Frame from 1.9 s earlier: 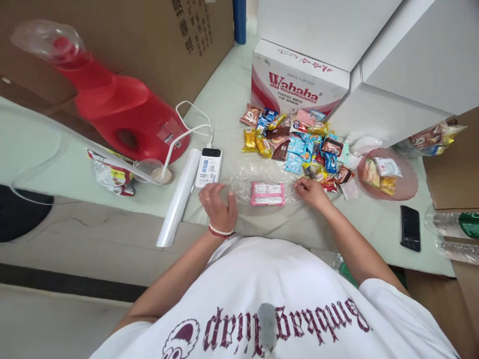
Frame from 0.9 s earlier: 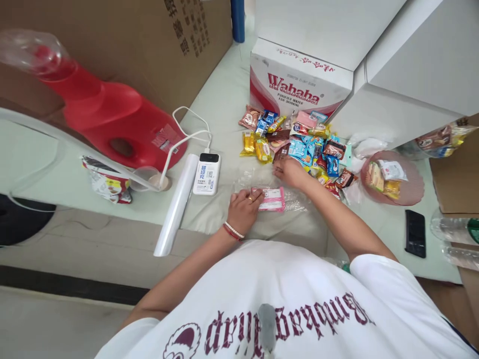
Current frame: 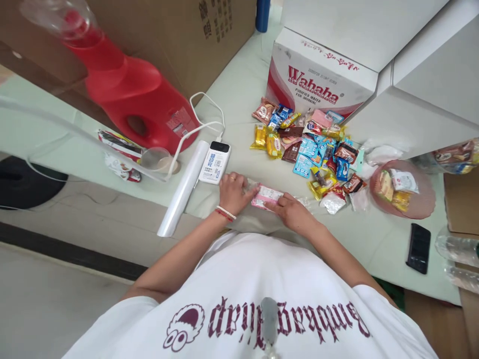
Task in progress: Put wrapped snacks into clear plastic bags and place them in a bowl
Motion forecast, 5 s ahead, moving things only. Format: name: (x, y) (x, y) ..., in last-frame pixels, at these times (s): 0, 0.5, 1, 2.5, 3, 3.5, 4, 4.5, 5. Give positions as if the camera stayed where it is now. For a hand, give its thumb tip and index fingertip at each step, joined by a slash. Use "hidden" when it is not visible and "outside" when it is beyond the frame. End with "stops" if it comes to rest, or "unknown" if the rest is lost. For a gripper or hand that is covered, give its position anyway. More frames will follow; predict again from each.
pink and white snack packet: (267, 197) (272, 198) (273, 199) hidden (401, 193) (400, 196) (398, 201) stops
clear plastic wrap sheet: (266, 197) (275, 198) (277, 202) hidden (402, 193) (400, 197) (398, 201) stops
clear plastic wrap sheet: (359, 199) (359, 199) (359, 199) (359, 199) (359, 199) (359, 199) (361, 202) (311, 204) (310, 202)
left hand: (254, 186)/(246, 188) (262, 193)/(260, 197) (270, 207)/(276, 197) (285, 224)/(295, 207) (250, 210)/(253, 203) (249, 210)/(254, 203) (249, 211)/(253, 206) (308, 211)/(300, 207) (281, 205)/(276, 198)
right hand: (278, 211)/(264, 206) (274, 216)/(265, 209) (295, 206)/(295, 202) unknown

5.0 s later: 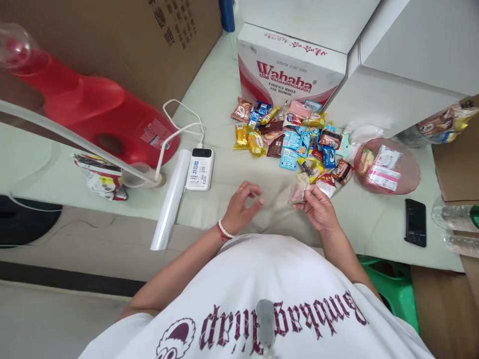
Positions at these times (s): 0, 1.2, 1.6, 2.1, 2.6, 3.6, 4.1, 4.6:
clear plastic wrap sheet: (295, 193) (286, 181) (303, 196) (295, 194) (284, 194) (276, 188) (285, 192) (288, 195)
left hand: (267, 201)/(263, 195) (254, 195)/(249, 201) (262, 208)/(255, 213) (291, 196)/(287, 200) (269, 186)/(263, 190) (265, 186)/(258, 190) (258, 200)/(260, 195) (287, 210)/(283, 206)
right hand: (305, 192)/(305, 195) (321, 183)/(320, 178) (316, 177)/(314, 175) (315, 176)/(306, 177) (306, 187)/(308, 189) (294, 186)/(296, 190) (306, 178)/(309, 184) unknown

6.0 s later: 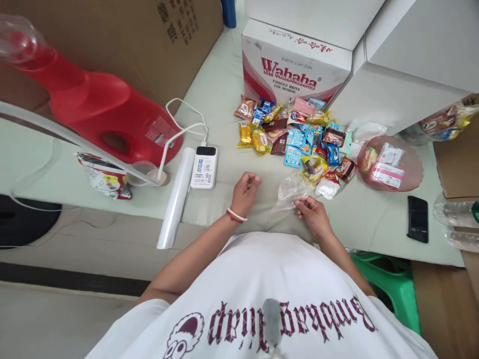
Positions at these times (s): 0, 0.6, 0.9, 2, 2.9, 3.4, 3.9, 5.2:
clear plastic wrap sheet: (293, 190) (290, 193) (282, 188) (274, 199) (253, 197) (264, 185) (267, 199) (271, 199)
left hand: (262, 178)/(261, 181) (282, 189)/(278, 184) (276, 180)/(273, 187) (253, 188)/(250, 194) (235, 173)/(243, 168) (237, 161)/(245, 154) (236, 194)/(232, 185) (248, 176)/(244, 183)
right hand: (294, 201)/(294, 202) (293, 202)/(294, 205) (298, 199)/(300, 207) (309, 184)/(311, 183) (261, 210)/(268, 218) (273, 199)/(267, 197) (301, 208)/(300, 212) (294, 188)/(295, 189)

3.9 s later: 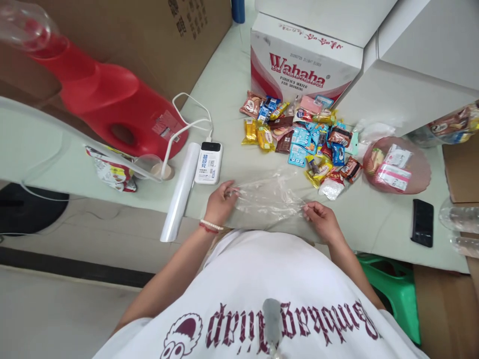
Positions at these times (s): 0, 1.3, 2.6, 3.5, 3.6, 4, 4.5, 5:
clear plastic wrap sheet: (269, 196) (274, 197) (284, 197) stops
brown snack packet: (304, 115) (304, 115) (304, 115) (292, 117) (301, 113) (313, 147) stops
small pink snack packets: (311, 105) (311, 105) (311, 105) (311, 105) (311, 105) (311, 105) (314, 105) (304, 139)
left hand: (239, 190)/(236, 182) (251, 172)/(247, 180) (255, 214)/(266, 180) (266, 194)/(269, 178) (266, 195)/(269, 178) (266, 194)/(269, 178) (268, 200)/(269, 178) (270, 207)/(268, 176)
right hand: (303, 206)/(303, 210) (298, 186)/(298, 187) (316, 244)/(304, 241) (299, 118)/(295, 117) (313, 116)/(308, 119) (326, 133)/(326, 135) (312, 119)/(315, 105) (290, 137)/(281, 128)

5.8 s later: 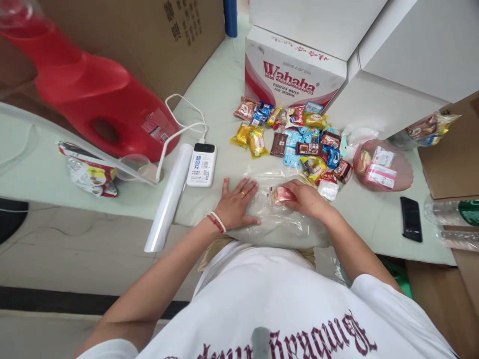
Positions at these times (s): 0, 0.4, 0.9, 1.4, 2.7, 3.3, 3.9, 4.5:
clear plastic wrap sheet: (277, 206) (277, 206) (278, 196) (278, 187) (274, 184) (276, 193) (291, 197) (287, 194)
left hand: (261, 218)/(262, 185) (248, 206)/(259, 186) (247, 211)/(250, 214) (249, 184)/(243, 174) (248, 181)/(248, 174) (247, 184)/(253, 182) (280, 192)/(287, 188) (287, 195)/(282, 187)
right hand: (283, 202)/(280, 189) (285, 209)/(279, 188) (312, 221)/(302, 219) (291, 170)/(290, 166) (280, 182)/(281, 174) (282, 212)/(272, 208) (305, 197)/(308, 189) (295, 196)/(290, 196)

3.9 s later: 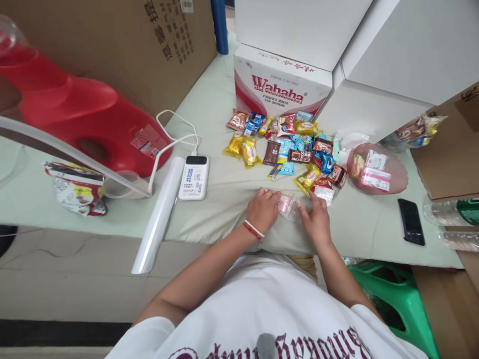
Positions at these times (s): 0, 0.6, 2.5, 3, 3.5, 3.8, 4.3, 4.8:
clear plastic wrap sheet: (286, 205) (281, 203) hidden (362, 163) stops
small pink snack packets: (285, 205) (281, 203) hidden (362, 163) stops
clear plastic wrap sheet: (344, 153) (344, 153) (340, 146) (293, 186) (262, 205) (262, 200) (270, 210) (264, 201)
left hand: (275, 201)/(281, 196) (281, 203)/(276, 195) (238, 220)/(243, 219) (264, 209)/(265, 213) (267, 205)/(263, 210) (257, 207)/(254, 208) (263, 197)/(262, 200) unknown
right hand: (300, 205)/(303, 196) (289, 205)/(284, 205) (333, 151)/(339, 152) (307, 183)/(307, 184) (285, 207)/(281, 206) (286, 198)/(287, 199) (287, 197)/(290, 200) (303, 201)/(306, 204)

